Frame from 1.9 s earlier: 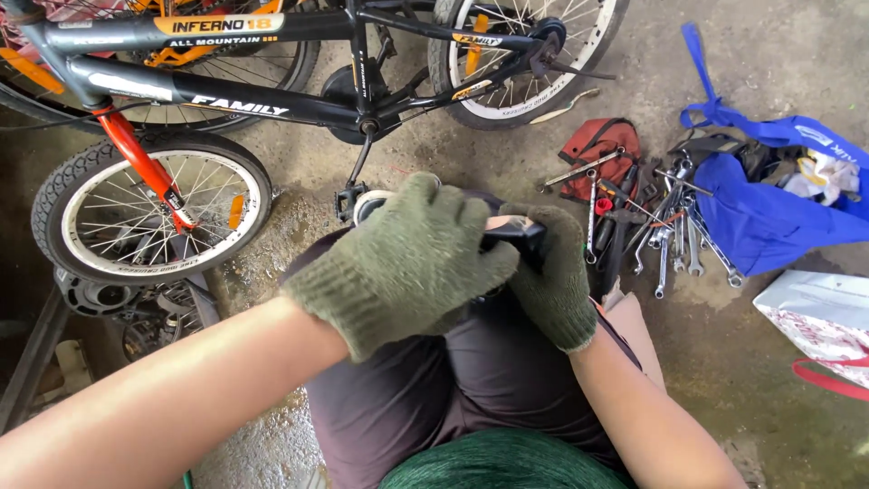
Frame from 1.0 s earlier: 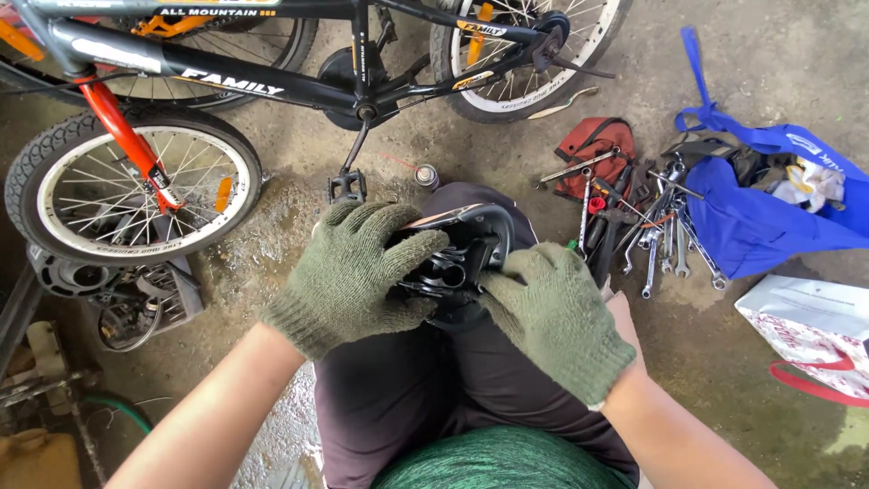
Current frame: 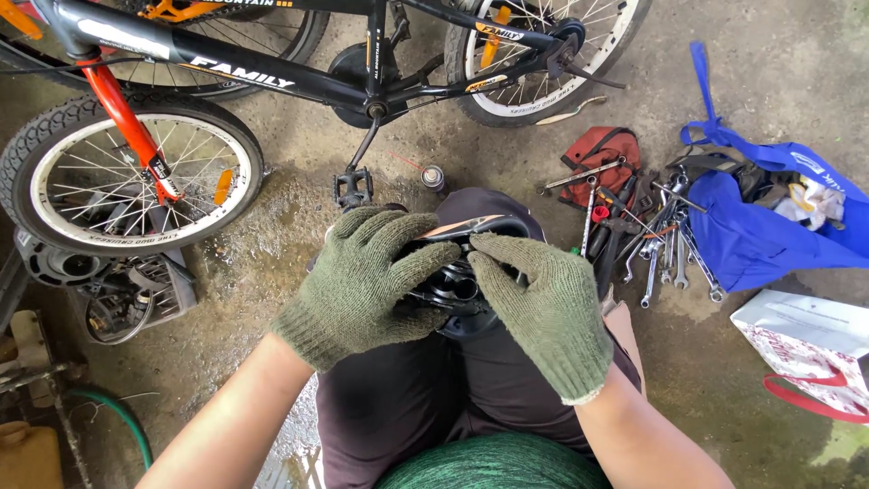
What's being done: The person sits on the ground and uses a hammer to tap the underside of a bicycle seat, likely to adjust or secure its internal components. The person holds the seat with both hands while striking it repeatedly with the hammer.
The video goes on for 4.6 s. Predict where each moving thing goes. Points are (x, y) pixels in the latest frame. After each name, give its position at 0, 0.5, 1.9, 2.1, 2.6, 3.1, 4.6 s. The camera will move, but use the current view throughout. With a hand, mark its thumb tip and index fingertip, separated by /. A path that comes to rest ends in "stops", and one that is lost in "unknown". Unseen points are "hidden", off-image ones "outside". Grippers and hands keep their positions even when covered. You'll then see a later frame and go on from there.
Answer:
right hand: (478, 268)/(479, 237) (481, 260)/(481, 236) (487, 247)/(453, 238) (498, 248)/(459, 248) (505, 256)/(454, 244) (502, 256)/(459, 250) (498, 253)/(455, 252)

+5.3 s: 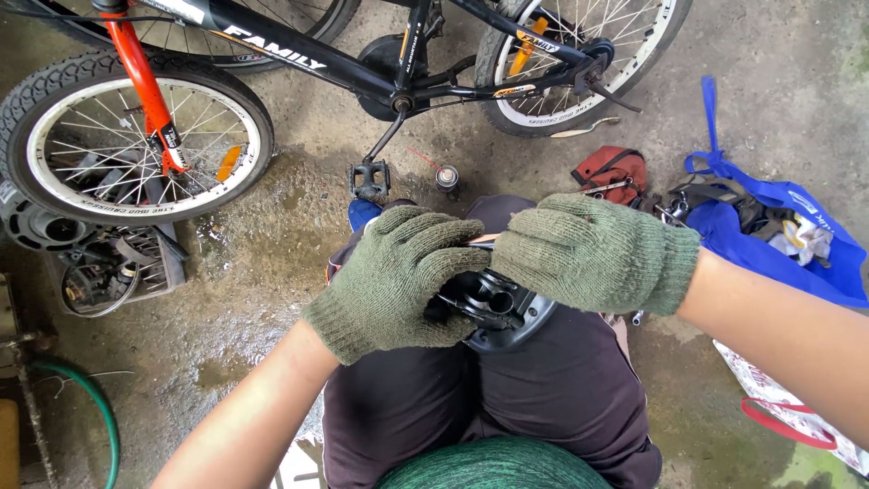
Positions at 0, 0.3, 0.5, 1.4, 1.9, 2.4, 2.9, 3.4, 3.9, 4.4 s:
right hand: (531, 260)/(491, 255) (533, 257)/(491, 250) (532, 261)/(496, 255) (531, 262)/(508, 263) (531, 255)/(495, 257) (535, 262)/(497, 248) (520, 260)/(496, 247) (528, 262)/(515, 244) (525, 320)/(510, 299) (530, 325)/(511, 300)

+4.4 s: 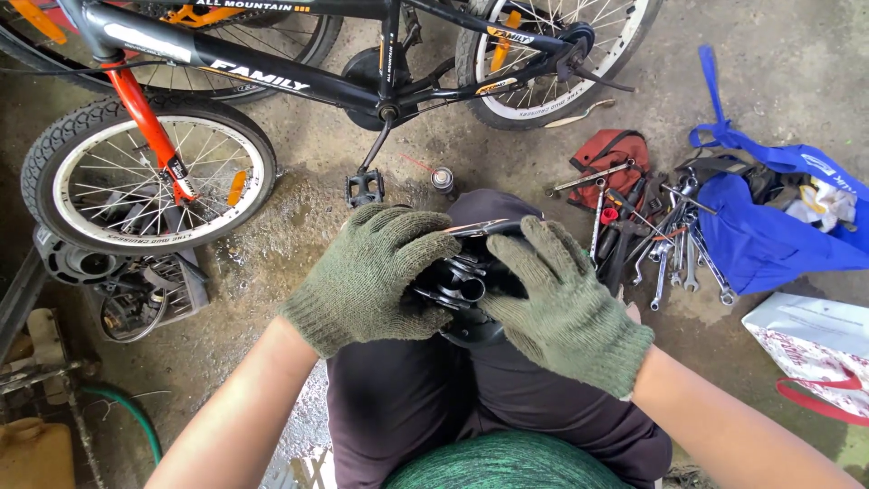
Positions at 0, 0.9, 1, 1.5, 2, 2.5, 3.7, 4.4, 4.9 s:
right hand: (508, 316)/(485, 293) (507, 313)/(508, 301) (500, 310)/(511, 285) (500, 309)/(502, 300) (504, 267)/(506, 236) (483, 271)/(486, 247) (482, 264)/(500, 251) (489, 261)/(513, 228) (491, 261)/(533, 194)

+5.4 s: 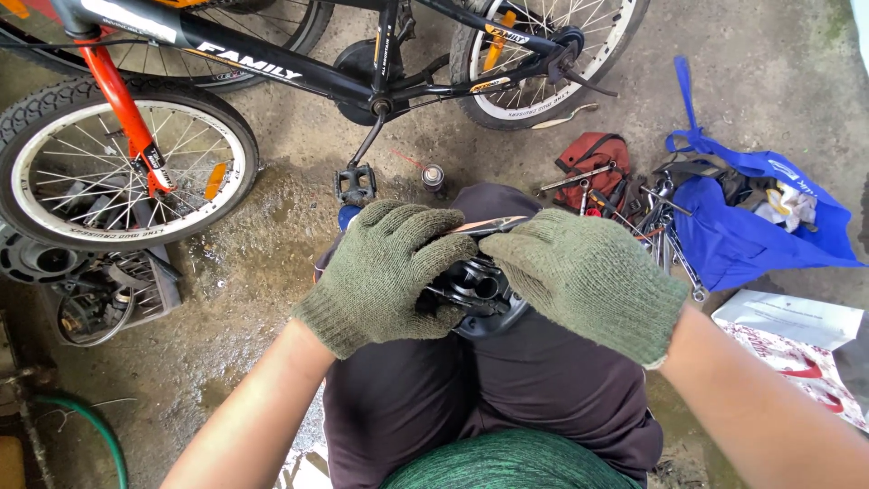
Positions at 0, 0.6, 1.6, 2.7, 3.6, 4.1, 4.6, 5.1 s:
left hand: (445, 320)/(473, 234) (447, 318)/(476, 230) (448, 318)/(475, 242) (453, 319)/(478, 240) (454, 318)/(476, 238) (453, 321)/(473, 242) (469, 308)/(472, 238) (465, 310)/(472, 240)
right hand: (510, 274)/(486, 242) (516, 254)/(479, 240) stops

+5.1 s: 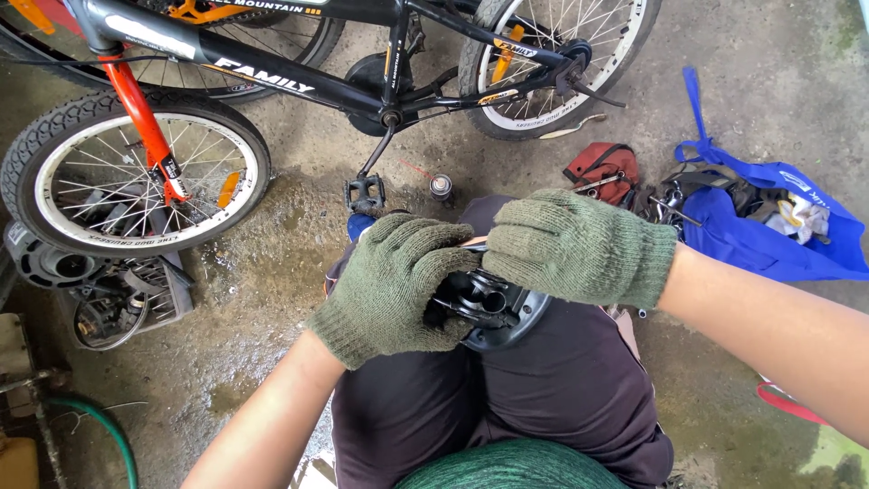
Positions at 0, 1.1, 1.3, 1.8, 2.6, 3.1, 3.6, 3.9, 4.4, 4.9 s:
left hand: (470, 317)/(477, 249) (470, 316)/(475, 245) (473, 314)/(477, 247) (471, 315)/(475, 248) (470, 319)/(481, 249) (467, 315)/(479, 246) (477, 304)/(482, 238) (474, 317)/(482, 244) (455, 327)/(476, 254) (457, 329)/(486, 251)
right hand: (521, 259)/(481, 248) (526, 266)/(491, 255) (525, 258)/(483, 250) (504, 272)/(488, 259) (525, 316)/(509, 298) (518, 308)/(506, 293) (513, 299)/(497, 289) (534, 301)/(527, 285) (510, 256)/(504, 241) (512, 275)/(506, 255)

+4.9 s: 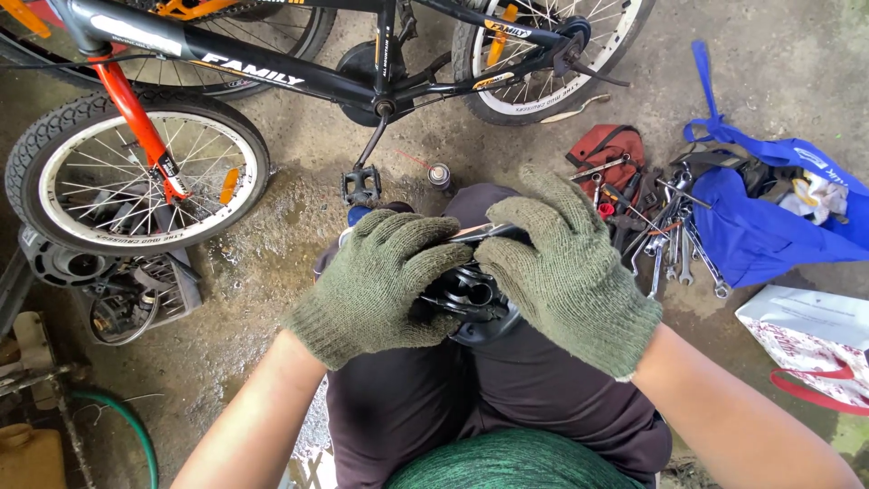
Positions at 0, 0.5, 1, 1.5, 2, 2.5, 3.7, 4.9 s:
right hand: (493, 267)/(486, 247) (497, 272)/(490, 252) (499, 283)/(492, 260) (499, 289)/(490, 264) (505, 295)/(497, 262) (505, 336)/(489, 307) (509, 320)/(508, 306) (497, 281)/(490, 257)

